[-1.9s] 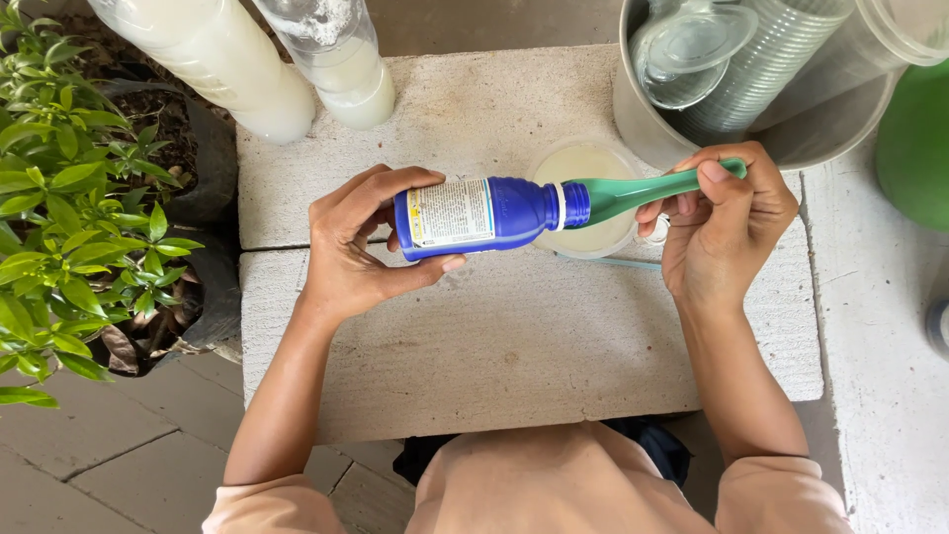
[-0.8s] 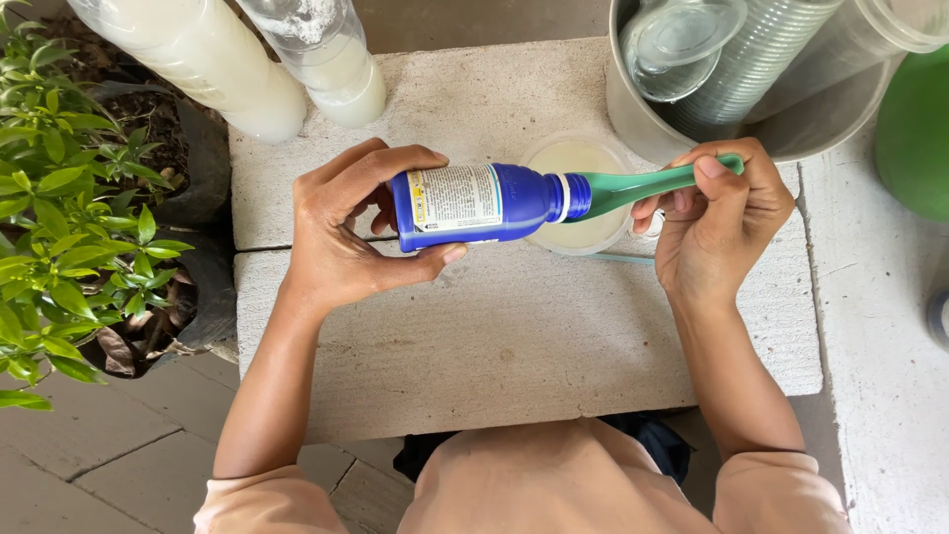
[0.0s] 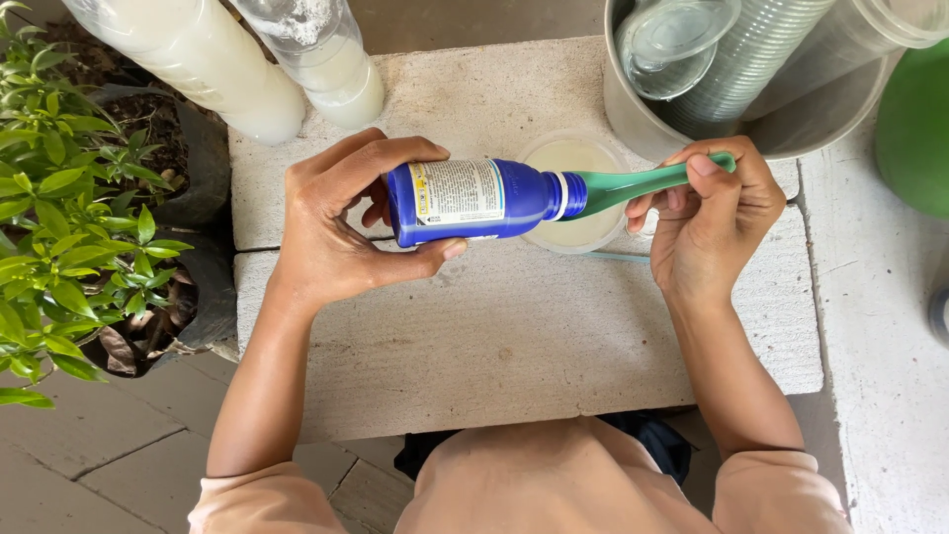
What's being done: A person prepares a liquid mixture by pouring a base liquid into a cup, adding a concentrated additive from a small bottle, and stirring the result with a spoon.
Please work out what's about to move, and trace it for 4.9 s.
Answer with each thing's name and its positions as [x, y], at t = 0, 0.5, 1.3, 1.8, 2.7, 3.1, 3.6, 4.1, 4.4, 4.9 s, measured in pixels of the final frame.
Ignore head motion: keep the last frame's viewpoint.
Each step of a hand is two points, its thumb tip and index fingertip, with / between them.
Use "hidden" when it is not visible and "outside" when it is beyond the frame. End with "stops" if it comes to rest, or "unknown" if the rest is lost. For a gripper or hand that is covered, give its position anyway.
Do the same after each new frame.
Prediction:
small blue bottle with white label: [482, 200] [486, 194] [459, 159] [440, 190] [460, 189] [461, 188] [462, 187] [459, 187] [458, 186] [436, 184]
green plastic spoon: [635, 182] [639, 182] [589, 192] [585, 191] [628, 167] [671, 185] [692, 183] [750, 185] [764, 207] [735, 215]
left hand: [462, 239]/[442, 164] [465, 234]/[445, 156] [462, 222]/[431, 156] [475, 208]/[434, 166] [485, 214]/[442, 170] [487, 214]/[444, 173] [487, 215]/[444, 171] [489, 213]/[442, 167] [485, 212]/[442, 169] [477, 208]/[424, 163]
right hand: [694, 160]/[681, 176] [700, 160]/[687, 176] [603, 185]/[586, 189] [596, 179]/[585, 183] [695, 179]/[686, 186] [771, 217]/[765, 221] [786, 235]/[786, 238] [824, 232]/[837, 229] [820, 250]/[832, 255] [731, 233]/[750, 223]

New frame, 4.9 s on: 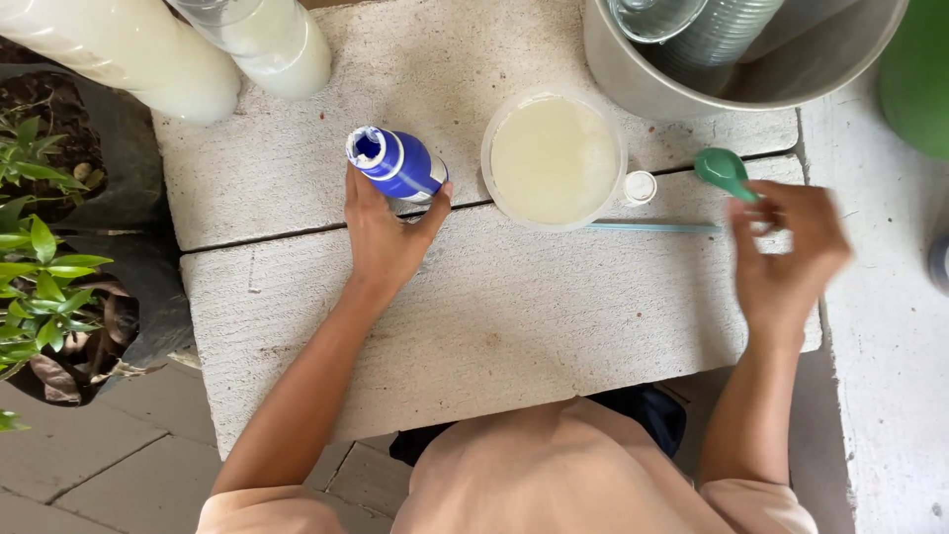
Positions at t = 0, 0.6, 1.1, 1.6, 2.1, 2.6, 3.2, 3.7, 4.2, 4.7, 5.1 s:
small blue bottle with white label: [400, 165] [414, 262] [497, 305] [524, 293] [536, 288] [548, 290] [550, 282] [727, 253] outside [940, 211] [905, 214]
white bottle cap: [639, 187] [629, 237] [568, 293] [601, 281] [614, 284] [623, 287] [620, 269] [817, 278] outside outside outside
left hand: [448, 189]/[384, 141] [400, 308]/[420, 239] [478, 358]/[485, 297] [505, 344]/[521, 288] [524, 333]/[533, 263] [534, 333]/[544, 267] [545, 313]/[545, 256] [557, 328]/[552, 240] [548, 294]/[557, 251] stops
right hand: [729, 198]/[749, 185] [619, 260]/[627, 220] [579, 313]/[565, 304] [618, 324]/[606, 232] [627, 313]/[619, 264] [633, 288]/[635, 262] [614, 265]/[625, 258] [789, 256]/[817, 253] outside outside [893, 219]/[937, 201]

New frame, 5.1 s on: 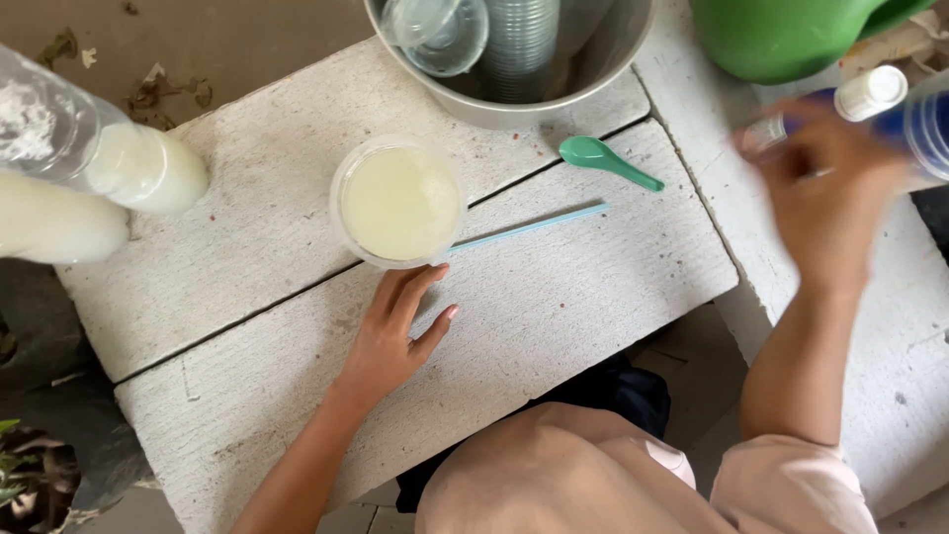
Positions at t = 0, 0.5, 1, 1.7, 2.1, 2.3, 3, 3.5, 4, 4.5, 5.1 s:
light blue straw: [526, 227] [560, 240] [603, 117] [286, 156] [300, 176] [267, 160] [283, 149] [276, 200] [289, 167] [295, 206] [293, 192]
left hand: [453, 310]/[447, 271] [362, 306]/[347, 278] [388, 293]/[276, 166] [429, 278]/[363, 160] [431, 265]/[371, 165] [434, 260]/[373, 165] stops
right hand: [736, 150]/[762, 125] [659, 224]/[651, 196] [700, 31]/[760, 73] [389, 166]/[390, 158] [389, 182]/[386, 177] [372, 160]/[367, 152] [370, 160]/[377, 147] [368, 184]/[381, 179] [372, 159]/[393, 155] [368, 195]/[386, 195] [363, 180]/[374, 176]

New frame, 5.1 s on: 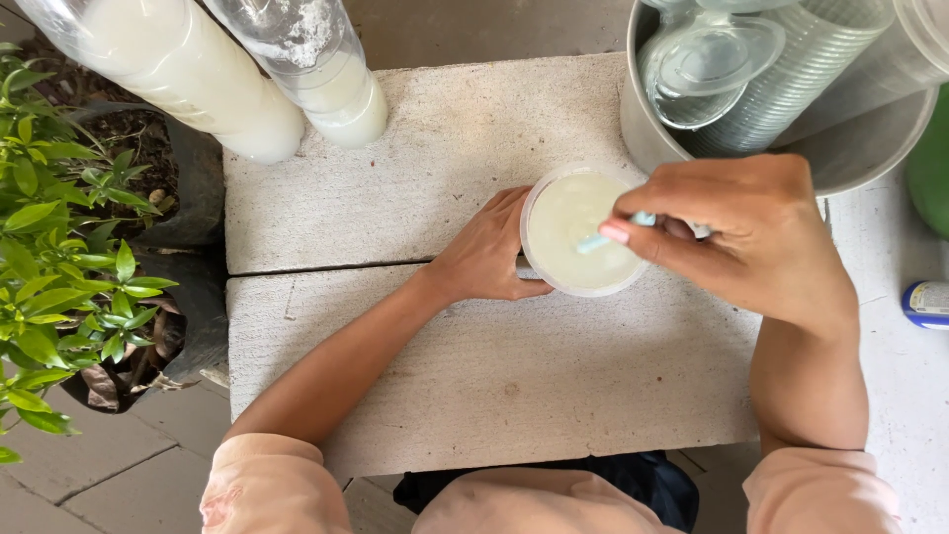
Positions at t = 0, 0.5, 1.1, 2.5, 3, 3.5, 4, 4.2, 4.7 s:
light blue straw: [617, 231] [625, 223] [621, 206] [620, 241] [612, 226] [605, 209] [602, 234] [616, 215] [615, 211]
right hand: [611, 221]/[621, 220] [606, 214]/[622, 221] [610, 191]/[629, 207] [602, 218]/[632, 232] [598, 231]/[603, 221] [585, 220]/[598, 218] [581, 240]/[590, 231] [589, 216]/[608, 220] [593, 207]/[609, 212]

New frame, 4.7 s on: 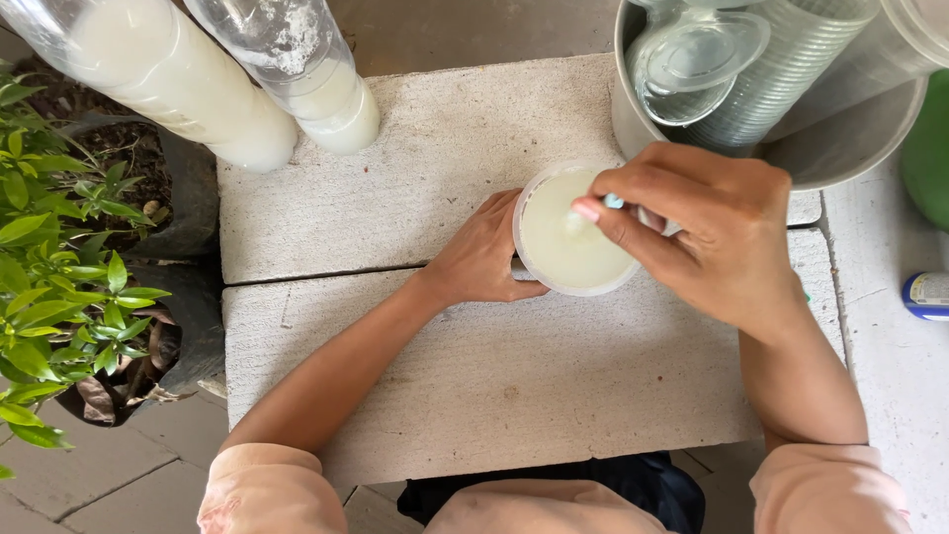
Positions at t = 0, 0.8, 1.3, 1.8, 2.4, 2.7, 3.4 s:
light blue straw: [605, 206] [597, 221] [600, 238] [614, 211] [615, 213] [614, 221] [606, 215]
right hand: [584, 203]/[599, 208] [580, 215]/[595, 215] [577, 230]/[595, 233] [587, 204]/[608, 210] [589, 203]/[609, 211] [590, 205]/[617, 215] [596, 198]/[619, 206]

